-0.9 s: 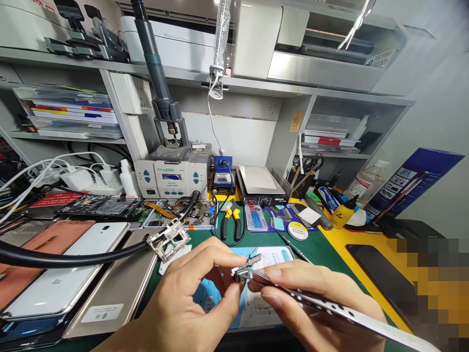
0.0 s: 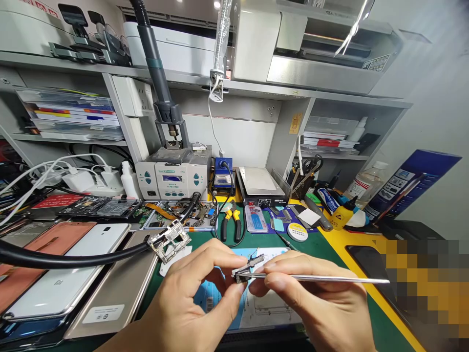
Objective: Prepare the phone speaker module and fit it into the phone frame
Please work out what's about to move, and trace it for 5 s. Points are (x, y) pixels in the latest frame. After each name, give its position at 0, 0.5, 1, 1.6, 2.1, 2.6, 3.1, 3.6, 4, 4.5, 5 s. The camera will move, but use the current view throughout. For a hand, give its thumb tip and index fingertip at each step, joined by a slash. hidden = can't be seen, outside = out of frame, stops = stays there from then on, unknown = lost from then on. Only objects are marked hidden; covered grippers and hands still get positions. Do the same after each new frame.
small phone speaker module: (244, 274) (244, 274) (244, 274) (242, 272) (244, 278) (246, 282) stops
perforated metal tweezers: (315, 278) (317, 278) (316, 278) (315, 263) (311, 272) stops
left hand: (233, 280)/(249, 268) (232, 278)/(250, 270) (231, 280)/(249, 271) (232, 280)/(244, 268) (232, 285)/(250, 275) (233, 289)/(253, 285) (231, 289)/(253, 283) (234, 284)/(256, 278) (234, 287)/(256, 282) (237, 289)/(257, 284) (236, 289)/(262, 281)
right hand: (263, 275)/(259, 283) (263, 276)/(259, 285) (264, 276)/(261, 281) (277, 258)/(277, 272) (268, 271)/(264, 287) (267, 276)/(263, 290) (264, 277)/(260, 287) (266, 278)/(261, 292) stops

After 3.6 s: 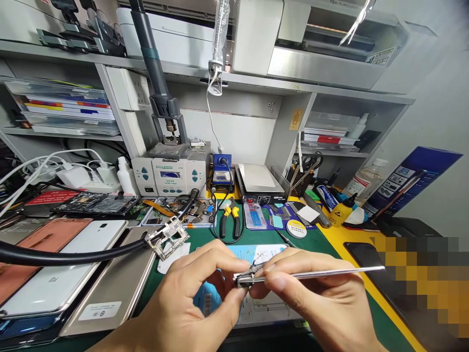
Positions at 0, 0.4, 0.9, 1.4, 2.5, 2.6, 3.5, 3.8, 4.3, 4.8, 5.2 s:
small phone speaker module: (245, 279) (245, 279) (246, 280) (247, 281) (246, 284) (246, 284) (247, 285) (248, 285) (246, 282) (232, 257) (235, 262)
perforated metal tweezers: (312, 274) (311, 273) (311, 271) (311, 272) (309, 270) (307, 268) (310, 270) (311, 273) (313, 272) (313, 305) (310, 299)
left hand: (233, 281)/(255, 275) (233, 284)/(255, 279) (236, 286)/(256, 282) (234, 286)/(261, 279) (231, 286)/(256, 281) (230, 288)/(254, 284) (232, 286)/(258, 283) (234, 288)/(258, 286) (233, 284)/(254, 283) (229, 265)/(235, 260) (229, 270)/(237, 265)
right hand: (265, 276)/(260, 290) (267, 278)/(263, 291) (266, 272)/(264, 290) (267, 275)/(263, 288) (269, 270)/(268, 292) (270, 268)/(270, 287) (269, 271)/(269, 291) (268, 273)/(266, 292) (269, 270)/(269, 291) (261, 293)/(265, 281) (258, 289)/(259, 280)

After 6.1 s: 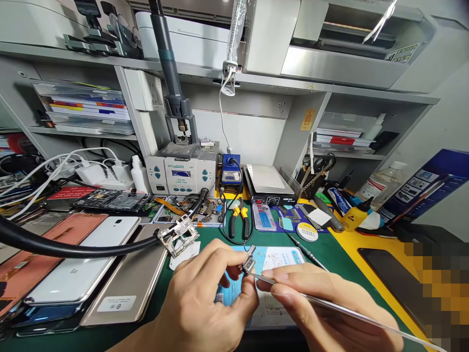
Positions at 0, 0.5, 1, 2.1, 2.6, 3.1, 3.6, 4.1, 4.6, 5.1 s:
small phone speaker module: (248, 263) (250, 265) (251, 270) (253, 274) stops
perforated metal tweezers: (324, 303) (331, 293) (330, 280) (331, 277) (331, 275) (333, 277) (331, 273) (334, 266) (341, 279) (345, 285)
left hand: (243, 272)/(250, 264) (240, 275)/(250, 267) (240, 278)/(252, 265) (243, 282)/(256, 270) (242, 280)/(256, 268) (241, 277)/(257, 265) stops
right hand: (278, 288)/(278, 284) (275, 284)/(274, 283) (275, 272)/(275, 276) (278, 275)/(279, 278) (283, 270)/(281, 275) (282, 273)/(281, 278) (285, 267)/(284, 273) (293, 262)/(292, 267) (285, 272)/(285, 277) (285, 280)/(289, 282)

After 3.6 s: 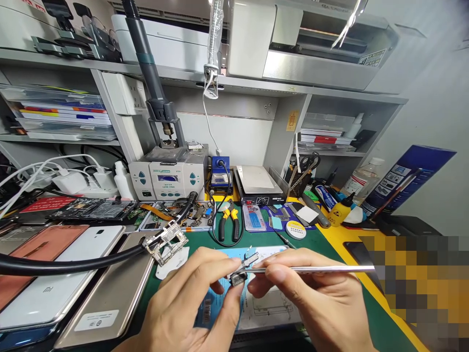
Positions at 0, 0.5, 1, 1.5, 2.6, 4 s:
perforated metal tweezers: (308, 270) (311, 263) (317, 275) (320, 281) (322, 307) (254, 288)
right hand: (265, 267)/(264, 273) (274, 261)/(272, 267) (266, 272)/(265, 277) (267, 280)/(267, 282) (267, 298)/(271, 287) (257, 305)/(256, 281)

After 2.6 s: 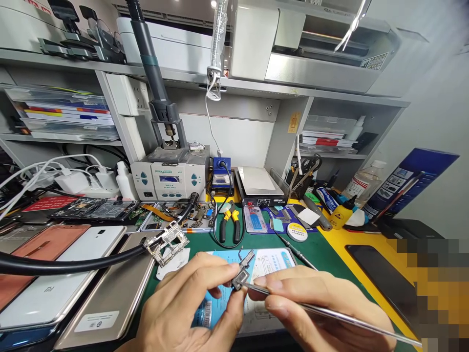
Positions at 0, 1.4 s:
perforated metal tweezers: (326, 312) (256, 291)
right hand: (269, 301)/(274, 292) (259, 309)/(259, 285)

